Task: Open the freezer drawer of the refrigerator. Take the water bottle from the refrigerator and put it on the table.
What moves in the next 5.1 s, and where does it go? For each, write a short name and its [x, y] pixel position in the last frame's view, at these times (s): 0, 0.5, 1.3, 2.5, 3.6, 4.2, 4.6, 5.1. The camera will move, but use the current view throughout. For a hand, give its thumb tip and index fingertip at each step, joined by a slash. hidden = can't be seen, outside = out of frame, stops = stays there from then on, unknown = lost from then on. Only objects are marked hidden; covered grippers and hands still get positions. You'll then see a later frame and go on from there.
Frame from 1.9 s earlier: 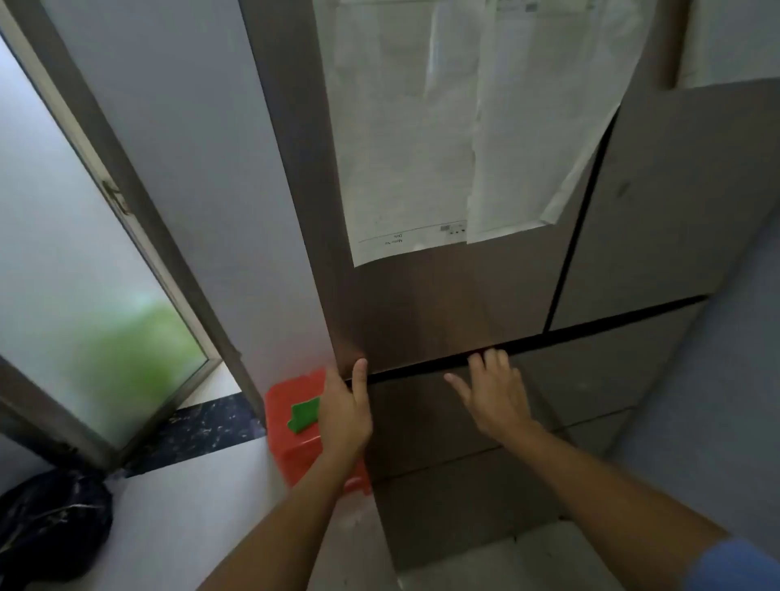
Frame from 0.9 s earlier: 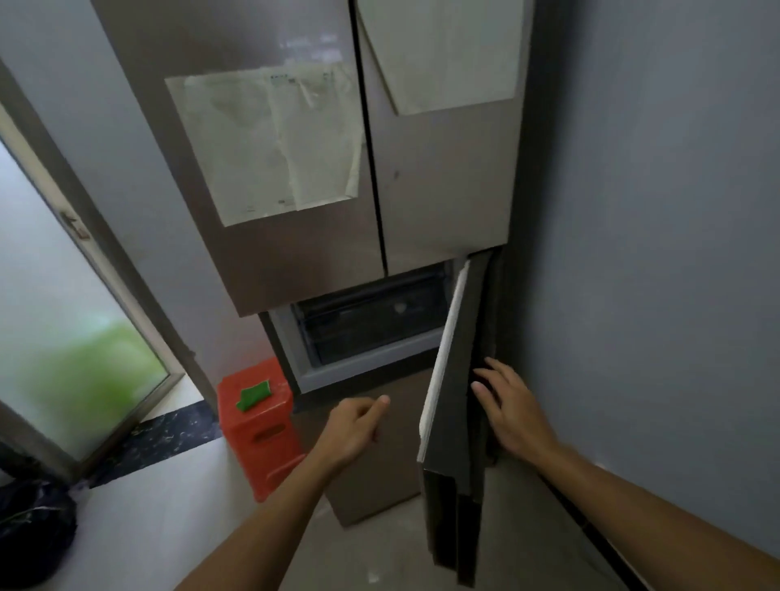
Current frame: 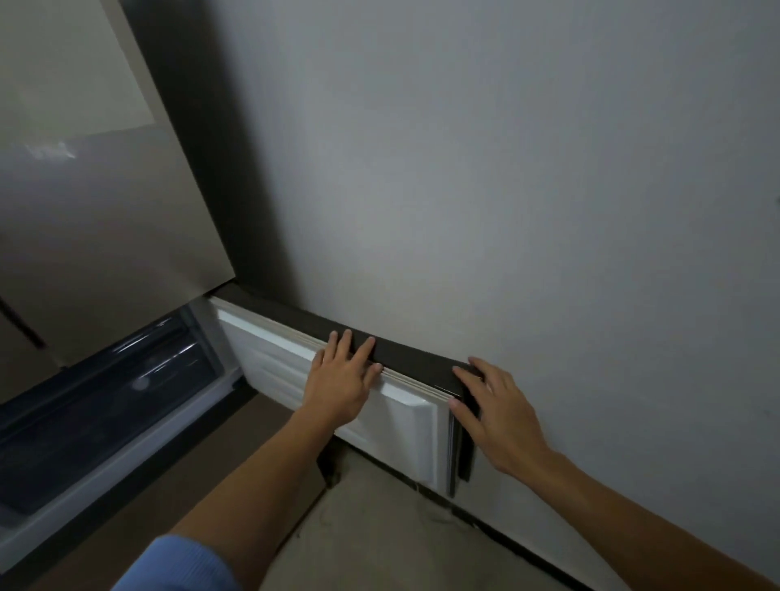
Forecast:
freezer door: [335, 378] [334, 364] [378, 363] [370, 334] stops
clear plastic freezer drawer: [104, 414] [104, 414] [104, 414] [121, 424] [126, 428] [147, 442] [139, 434] [133, 429]
left hand: [377, 360]/[371, 332] [401, 326]/[397, 300] [257, 368]/[256, 373] outside/[18, 445] outside/[46, 500] outside/[72, 545] outside/[58, 522] outside/[69, 520]
right hand: [453, 396]/[458, 367] [477, 337]/[474, 321] [342, 337]/[340, 327] [160, 340]/[146, 347] [211, 364]/[183, 385] [251, 386]/[218, 412] [243, 378]/[215, 403] [234, 372]/[210, 403]

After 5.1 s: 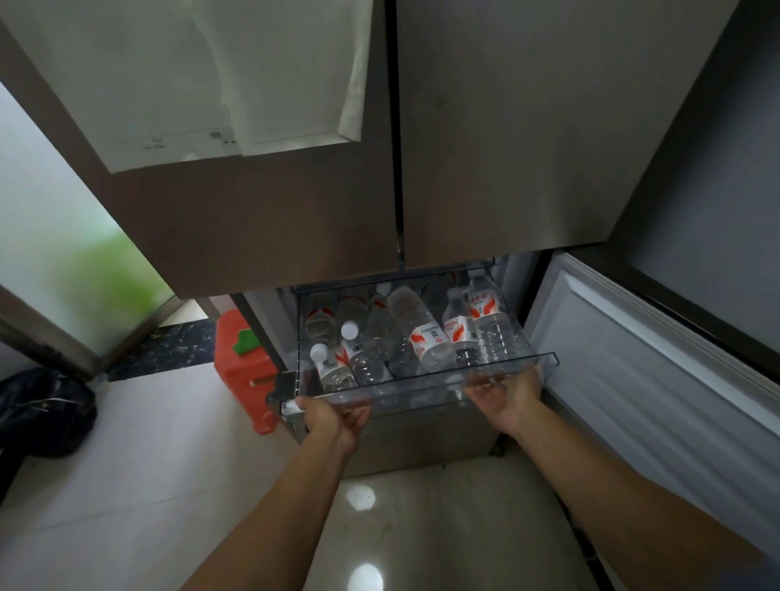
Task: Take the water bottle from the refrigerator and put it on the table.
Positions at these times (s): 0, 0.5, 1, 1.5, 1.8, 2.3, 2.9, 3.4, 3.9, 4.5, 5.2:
water bottle with red and white label: [321, 322] [321, 322] [321, 322] [321, 322] [323, 326] [318, 326] [188, 426] outside hidden hidden hidden
water bottle with red and white label: [352, 310] [352, 310] [352, 310] [376, 308] [406, 312] [413, 308] [325, 370] outside hidden hidden hidden
left hand: [299, 390]/[343, 394] [334, 407]/[344, 427] [281, 393]/[291, 402] [322, 341]/[322, 352] [332, 342]/[317, 345] [303, 300]/[292, 299] [129, 366]/[99, 371] unknown
right hand: [535, 359]/[485, 368] [437, 354]/[440, 369] [334, 319]/[340, 330] [396, 297]/[389, 309] [440, 304]/[429, 295] [436, 280]/[439, 284] [286, 317]/[325, 302] outside unknown

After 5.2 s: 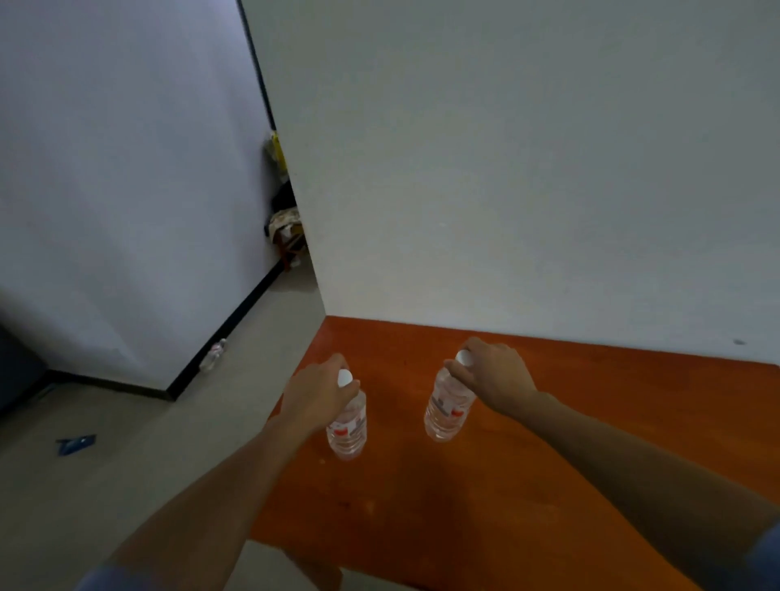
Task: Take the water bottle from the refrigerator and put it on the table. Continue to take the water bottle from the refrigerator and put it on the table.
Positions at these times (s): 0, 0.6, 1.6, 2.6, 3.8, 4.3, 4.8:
water bottle with red and white label: [346, 419] [381, 306] [372, 296] hidden hidden hidden hidden
water bottle with red and white label: [450, 401] [423, 294] [414, 285] hidden hidden hidden hidden
left hand: [358, 376]/[346, 370] [385, 294]/[377, 292] [451, 308]/[447, 307] unknown
right hand: [445, 357]/[464, 354] [422, 288]/[434, 288] [499, 353]/[520, 342] unknown

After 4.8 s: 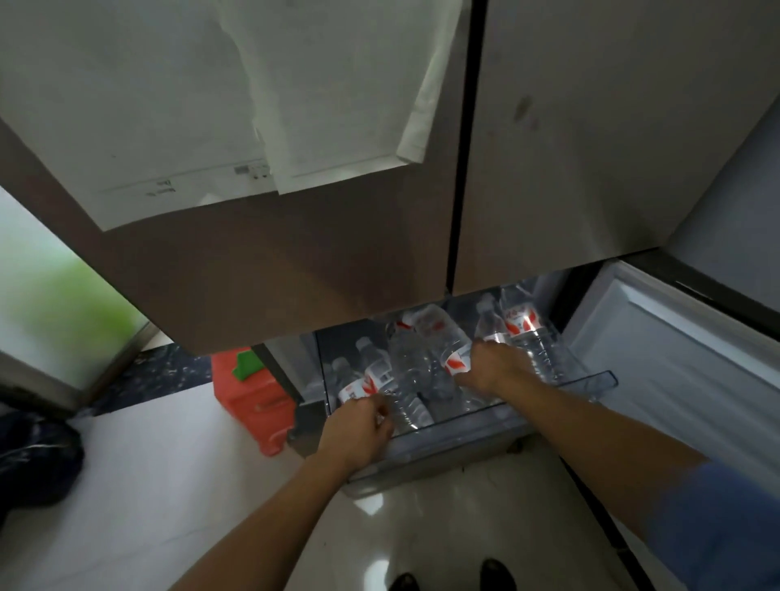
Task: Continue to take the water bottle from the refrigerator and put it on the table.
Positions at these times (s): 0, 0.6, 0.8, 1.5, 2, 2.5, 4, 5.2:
water bottle with red and white label: [448, 345] [456, 352] [451, 351] [421, 352] [429, 347] [437, 362] [415, 388] hidden
water bottle with red and white label: [525, 331] [525, 331] [525, 331] [525, 331] [541, 345] [534, 348] [516, 336] outside
left hand: [391, 414]/[388, 413] [399, 394]/[394, 396] [399, 405]/[391, 403] [415, 375]/[400, 376] [406, 367]/[390, 365] [395, 353]/[387, 363] [391, 340]/[370, 346] unknown
right hand: [450, 376]/[474, 351] [449, 351]/[476, 350] [445, 365]/[463, 356] [421, 336]/[424, 355] [493, 308]/[523, 285] [495, 305]/[519, 291] [488, 307]/[492, 321] unknown

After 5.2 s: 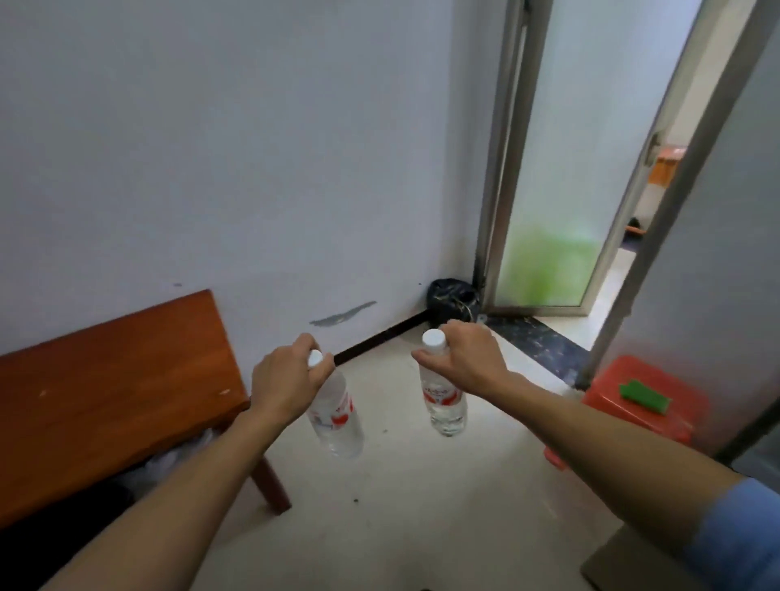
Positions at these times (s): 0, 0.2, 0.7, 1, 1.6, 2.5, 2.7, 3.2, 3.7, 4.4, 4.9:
water bottle with red and white label: [334, 412] [249, 404] [45, 419] outside outside outside outside outside hidden hidden hidden
water bottle with red and white label: [442, 390] [341, 367] [155, 346] [60, 363] outside outside outside outside hidden hidden hidden
left hand: [332, 351]/[319, 356] [244, 344]/[231, 353] [13, 361]/[1, 370] outside outside outside outside outside [95, 525]/[114, 515] outside outside
right hand: [412, 352]/[439, 352] [318, 327]/[340, 324] [120, 314]/[142, 307] [16, 331]/[37, 323] outside outside outside outside/[25, 399] outside outside outside

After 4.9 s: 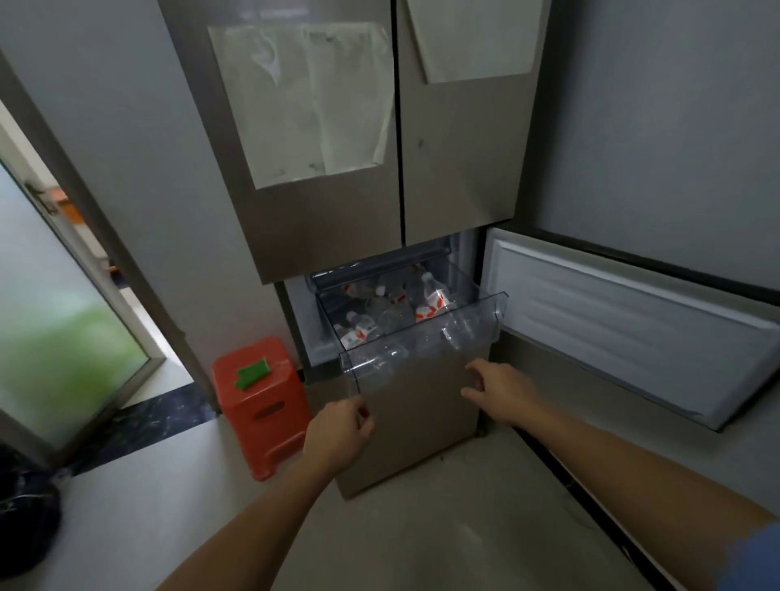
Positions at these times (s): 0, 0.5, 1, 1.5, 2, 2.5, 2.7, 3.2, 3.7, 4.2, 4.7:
water bottle with red and white label: [438, 299] [438, 299] [440, 296] [426, 300] [399, 298] [364, 317] [352, 324] [352, 316] [357, 308] [341, 361] outside
water bottle with red and white label: [380, 310] [380, 310] [380, 310] [380, 310] [380, 310] [383, 317] [384, 317] [367, 295] [392, 287] [417, 317] outside
left hand: [373, 416]/[368, 419] [382, 313]/[379, 316] [387, 318]/[386, 321] [389, 283]/[385, 295] [384, 271]/[380, 287] [319, 304]/[325, 313] [310, 308]/[314, 320] [323, 289]/[321, 301] [342, 274]/[331, 290] [294, 323]/[285, 340] outside
right hand: [459, 388]/[466, 365] [441, 298]/[449, 290] [436, 312]/[442, 307] [436, 315]/[432, 296] [413, 315]/[399, 297] [371, 293]/[377, 297] [369, 285]/[379, 296] [385, 294]/[394, 301] [406, 267]/[412, 270] [410, 265]/[410, 274] outside

